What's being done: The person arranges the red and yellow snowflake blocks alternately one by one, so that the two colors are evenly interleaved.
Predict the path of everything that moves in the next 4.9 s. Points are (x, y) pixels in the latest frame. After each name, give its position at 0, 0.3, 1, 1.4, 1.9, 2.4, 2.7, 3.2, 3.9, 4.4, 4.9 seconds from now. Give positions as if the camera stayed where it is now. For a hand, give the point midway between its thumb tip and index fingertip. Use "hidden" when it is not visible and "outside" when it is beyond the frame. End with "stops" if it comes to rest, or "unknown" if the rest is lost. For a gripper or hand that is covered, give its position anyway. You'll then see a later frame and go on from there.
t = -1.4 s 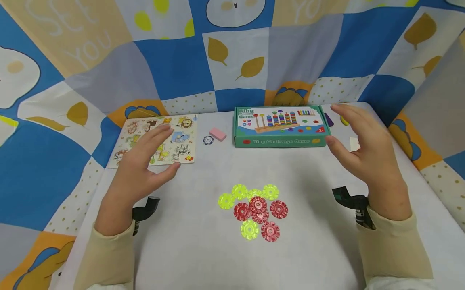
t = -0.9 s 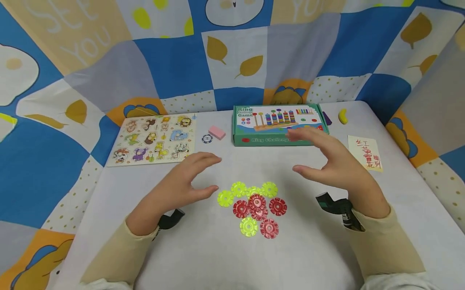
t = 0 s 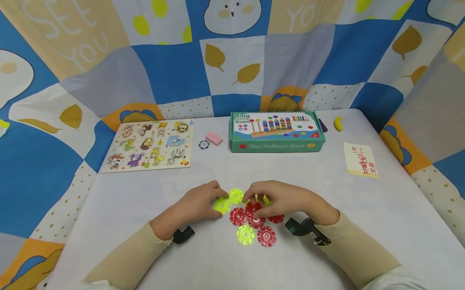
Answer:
yellow snowflake block: (222, 205) (222, 205) (221, 207) (223, 209) (219, 205) (202, 186) (191, 179) (180, 175) (175, 182) stops
left hand: (226, 209) (225, 208) (223, 210) (225, 212) (220, 210) (204, 190) (194, 181) (183, 178) (179, 184) stops
right hand: (250, 211) (248, 214) (249, 215) (250, 215) (249, 216) (251, 215) (250, 217) (250, 217) (250, 218) (248, 221) (247, 207)

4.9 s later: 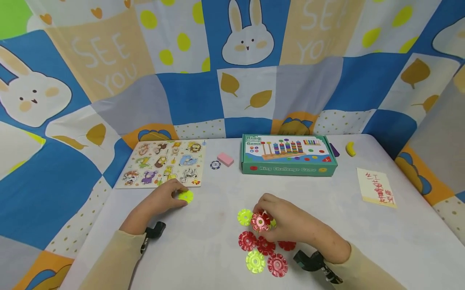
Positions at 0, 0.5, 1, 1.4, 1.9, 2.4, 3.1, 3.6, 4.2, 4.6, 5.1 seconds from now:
red snowflake block: (261, 222) (261, 209) (248, 192) (231, 181) (206, 179) (198, 185) (202, 194) stops
left hand: (188, 198) (189, 197) (189, 197) (189, 197) (189, 196) (189, 196) (189, 196) (190, 195) (198, 193) (201, 195) (201, 197)
right hand: (257, 227) (258, 215) (245, 195) (228, 183) (202, 183) (195, 188) (199, 197) (199, 191) (208, 192) (220, 195) (241, 203)

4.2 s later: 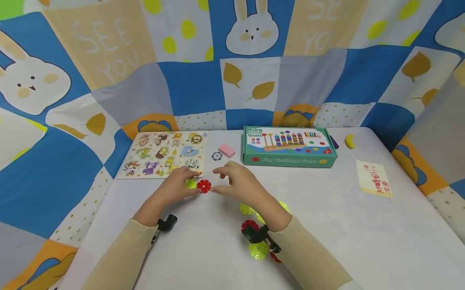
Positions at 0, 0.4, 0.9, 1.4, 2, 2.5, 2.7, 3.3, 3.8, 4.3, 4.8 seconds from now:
right hand: (213, 183) (225, 186) (245, 194) (248, 204) (248, 209) (249, 209) (249, 209) (249, 210) (245, 207) stops

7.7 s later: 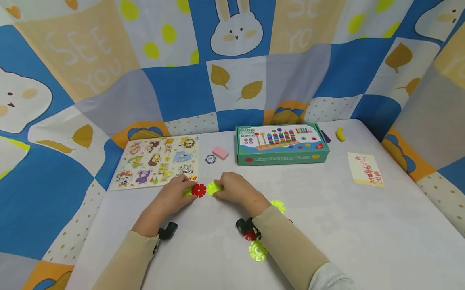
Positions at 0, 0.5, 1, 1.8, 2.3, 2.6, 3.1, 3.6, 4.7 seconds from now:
left hand: (197, 192) (198, 189) (207, 181) (215, 189) stops
right hand: (214, 191) (214, 190) (215, 190) (223, 190) (229, 187) (234, 190) (249, 202) (252, 225) (250, 235)

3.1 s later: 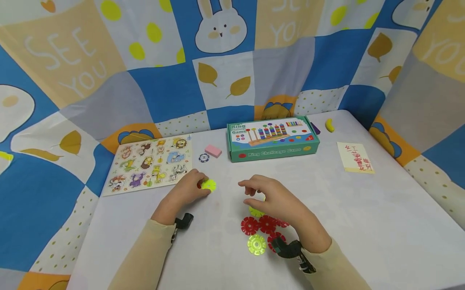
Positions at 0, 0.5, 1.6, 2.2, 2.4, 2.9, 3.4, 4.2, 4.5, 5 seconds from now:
red snowflake block: (249, 226) (249, 226) (249, 226) (248, 229) (247, 229) (242, 204) (233, 181) (224, 178) (225, 181) (223, 183)
right hand: (242, 197) (247, 220) (246, 229) (246, 233) (245, 233) (240, 209) (232, 184) (224, 180) (224, 183) (222, 184)

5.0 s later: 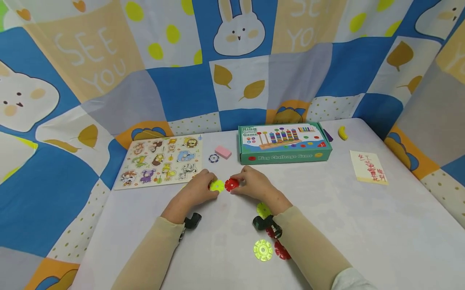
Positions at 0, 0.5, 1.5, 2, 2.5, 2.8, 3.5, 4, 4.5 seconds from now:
left hand: (218, 187) (218, 188) (232, 185) stops
right hand: (231, 186) (231, 186) (240, 180) (255, 188) (265, 205) (265, 211) stops

